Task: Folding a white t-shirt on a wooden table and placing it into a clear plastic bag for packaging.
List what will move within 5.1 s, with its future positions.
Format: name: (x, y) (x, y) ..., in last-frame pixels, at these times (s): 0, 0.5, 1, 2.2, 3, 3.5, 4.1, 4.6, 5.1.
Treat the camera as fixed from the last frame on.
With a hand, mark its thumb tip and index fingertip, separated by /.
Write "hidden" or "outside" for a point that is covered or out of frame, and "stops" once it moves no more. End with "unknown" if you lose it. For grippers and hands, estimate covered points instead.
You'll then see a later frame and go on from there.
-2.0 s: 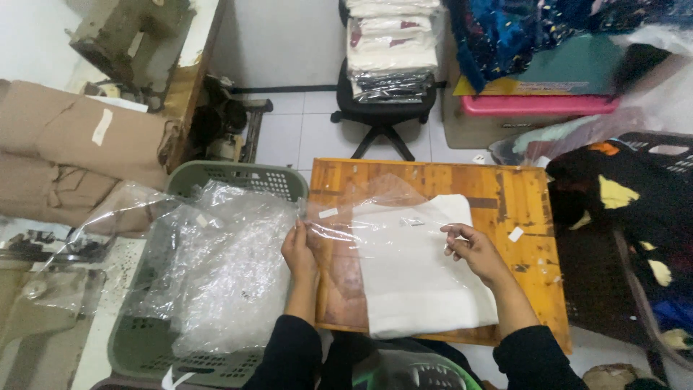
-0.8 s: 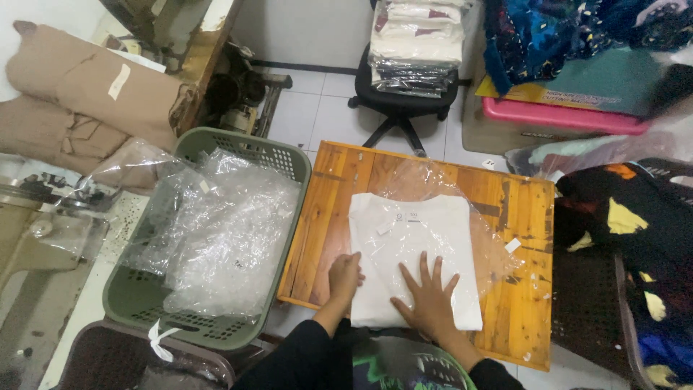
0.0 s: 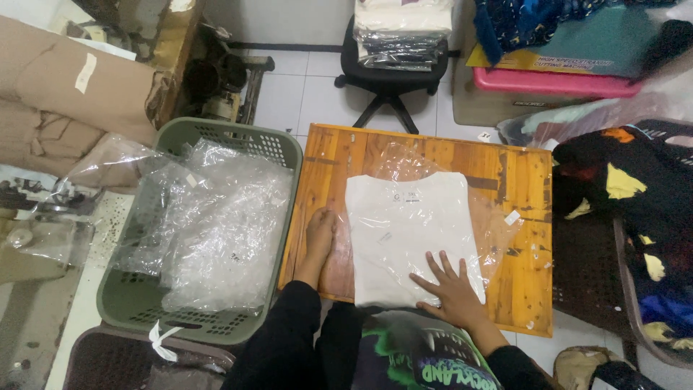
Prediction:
folded white t-shirt: (413, 239) (413, 239) (413, 239) (410, 242) (498, 257) (549, 251) (544, 242) (562, 227) (518, 253)
clear plastic bag: (417, 220) (393, 196) (390, 196) (357, 133) (370, 199) (385, 206) (364, 202) (353, 190) (362, 180)
left hand: (334, 214)/(337, 214) (322, 221)/(325, 223) (391, 302)/(389, 281) (304, 189)/(310, 182) (359, 244)/(324, 236) (371, 259)/(356, 227) (357, 243)/(326, 226) (357, 250)/(332, 229) (409, 256)/(401, 238)
right hand: (417, 304)/(409, 275) (454, 259)/(444, 236) (393, 277)/(405, 245) (450, 230)/(463, 230) (536, 254)/(543, 245) (583, 260)/(592, 250) (583, 243)/(595, 235) (603, 241)/(614, 227) (537, 267)/(539, 244)

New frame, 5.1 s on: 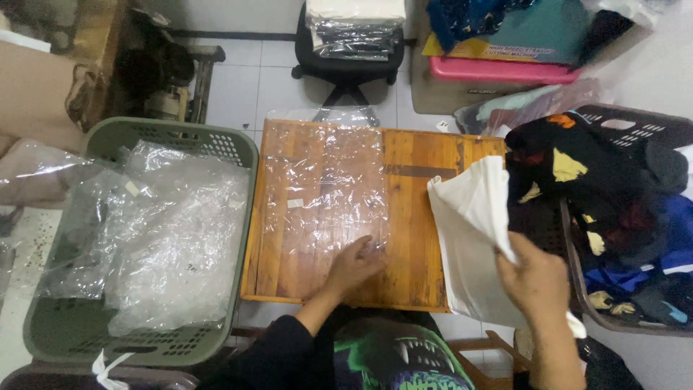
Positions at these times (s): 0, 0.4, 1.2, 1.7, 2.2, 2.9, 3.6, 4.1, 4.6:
folded white t-shirt: (482, 244) (417, 233) (470, 255) (476, 242) (430, 220) (491, 224) (462, 271) (450, 290) (442, 273)
clear plastic bag: (325, 184) (325, 184) (325, 184) (325, 184) (325, 184) (325, 184) (330, 184) (345, 198) (355, 196)
left hand: (377, 255)/(368, 236) (416, 250)/(427, 249) (440, 214)/(429, 201) (459, 207)/(458, 215) (455, 230)/(462, 229) (391, 208)/(409, 206) (349, 220)/(351, 215) (358, 221)/(360, 216) (376, 241)/(378, 231)
right hand: (500, 257)/(501, 234) (430, 278)/(419, 254) (512, 252)/(513, 250) (499, 247)/(504, 230) (429, 254)/(443, 215) (530, 226)/(548, 202) unknown

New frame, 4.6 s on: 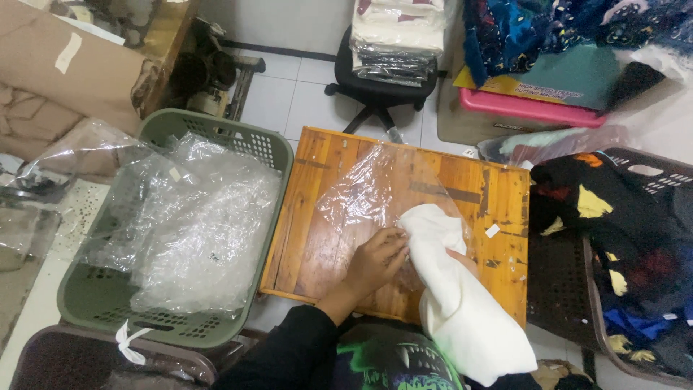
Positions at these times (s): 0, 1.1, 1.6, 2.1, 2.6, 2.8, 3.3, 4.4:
folded white t-shirt: (460, 295) (417, 263) (403, 257) (407, 255) (414, 250) (418, 250) (412, 251) (403, 252)
clear plastic bag: (388, 206) (433, 214) (403, 207) (418, 217) (413, 214) (412, 214) (409, 216) (397, 214)
left hand: (406, 249)/(409, 241) (392, 268)/(396, 264) (405, 282)/(378, 237) (374, 255)/(368, 243) (378, 252)/(363, 232) (385, 252)/(386, 229) (383, 257)/(386, 236) (354, 263)/(345, 241)
right hand: (490, 236)/(512, 226) (431, 220)/(444, 209) (389, 227)/(417, 204) (435, 232)/(451, 213) (404, 256)/(422, 233) (401, 285)/(405, 264) (462, 265)/(466, 256) (444, 262)/(456, 260)

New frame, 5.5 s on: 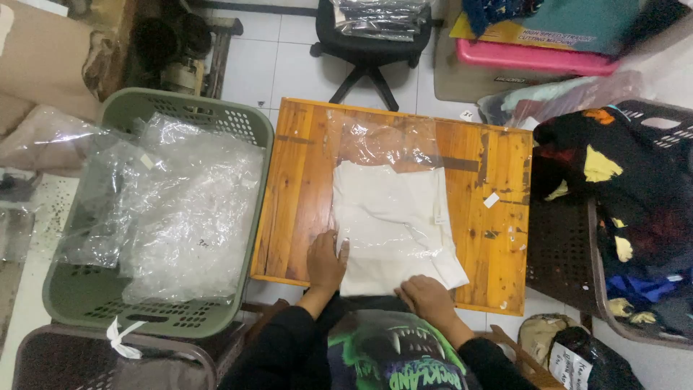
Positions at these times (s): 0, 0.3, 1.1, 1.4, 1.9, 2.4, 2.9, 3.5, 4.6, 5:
left hand: (345, 241)/(338, 235) (354, 246)/(341, 232) (348, 247)/(341, 236) (341, 251)/(336, 239) (351, 223)/(334, 221) (357, 235)/(341, 234) (365, 250)/(335, 228) (394, 263)/(390, 260) (377, 268)/(374, 266) (382, 270)/(377, 271)
right hand: (398, 290)/(409, 288) (382, 275)/(376, 249) (388, 253)/(397, 220) (453, 265)/(454, 264) (450, 228)/(451, 226) (450, 230)/(446, 231) (464, 236)/(471, 234) (409, 272)/(435, 245) (462, 249)/(464, 250) (442, 264)/(445, 268)

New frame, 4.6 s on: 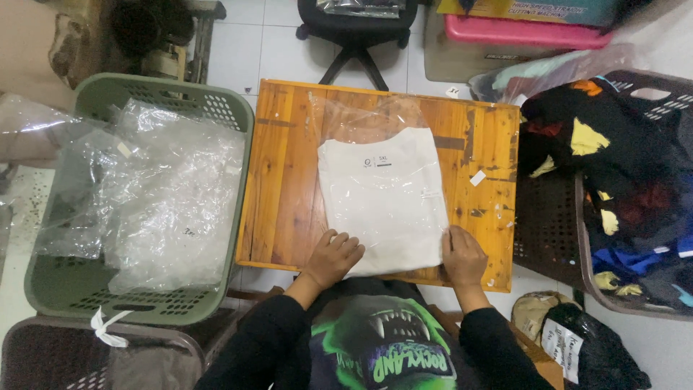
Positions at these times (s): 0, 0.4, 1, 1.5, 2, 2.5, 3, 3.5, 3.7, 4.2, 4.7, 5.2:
folded white t-shirt: (383, 203) (383, 201) (385, 202) (386, 206) (386, 208) (382, 208) (385, 209) (388, 213) (389, 210) (390, 217) (396, 224) (394, 212)
clear plastic bag: (377, 178) (378, 177) (377, 177) (377, 179) (380, 178) (380, 180) (382, 183) (386, 189) (387, 187) (390, 198) (398, 215) (395, 203)
left hand: (361, 250)/(359, 249) (365, 252)/(360, 253) (368, 255)/(362, 250) (368, 225)/(371, 201) (368, 229)/(370, 204) (368, 231)/(370, 205) (368, 233)/(372, 208) (366, 235)/(369, 208) (342, 227)/(330, 202) (334, 230)/(328, 224) (346, 275)/(339, 247) (339, 250)/(338, 241)
right hand: (448, 229)/(450, 230) (428, 245)/(431, 248) (412, 243)/(411, 239) (433, 238)/(424, 238) (444, 235)/(430, 234) (450, 241)/(437, 240) (455, 248)/(442, 249) (457, 259)/(454, 264) (468, 248)/(470, 248) (441, 235)/(439, 239) (428, 295)/(443, 260) (437, 261)/(454, 253)

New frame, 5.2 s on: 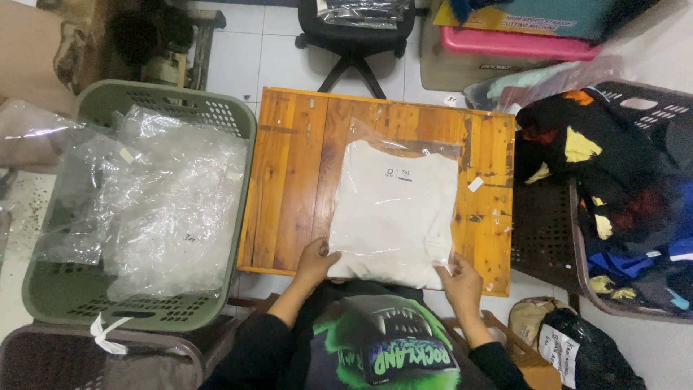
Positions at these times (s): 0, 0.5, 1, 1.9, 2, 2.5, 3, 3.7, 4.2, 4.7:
folded white t-shirt: (394, 214) (396, 209) (394, 181) (399, 175) (398, 174) (398, 176) (397, 180) (398, 192) (403, 173) (402, 172)
clear plastic bag: (395, 206) (397, 204) (394, 183) (398, 176) (397, 177) (395, 185) (394, 189) (393, 202) (400, 185) (402, 183)
left hand: (340, 252)/(339, 243) (344, 248)/(340, 237) (338, 232)/(332, 217) (342, 208)/(334, 215) (335, 212)/(329, 212) (329, 238)/(329, 236) (320, 239)/(319, 238) (322, 226)/(313, 222) (341, 221)/(329, 208) (377, 251)/(380, 243)
right hand: (437, 263)/(453, 255) (431, 267)/(447, 254) (441, 249)/(445, 240) (435, 240)/(436, 236) (435, 246)/(438, 243) (438, 277)/(433, 273) (435, 281)/(432, 283) (431, 261)/(438, 263) (454, 235)/(460, 238) (393, 277)/(391, 256)

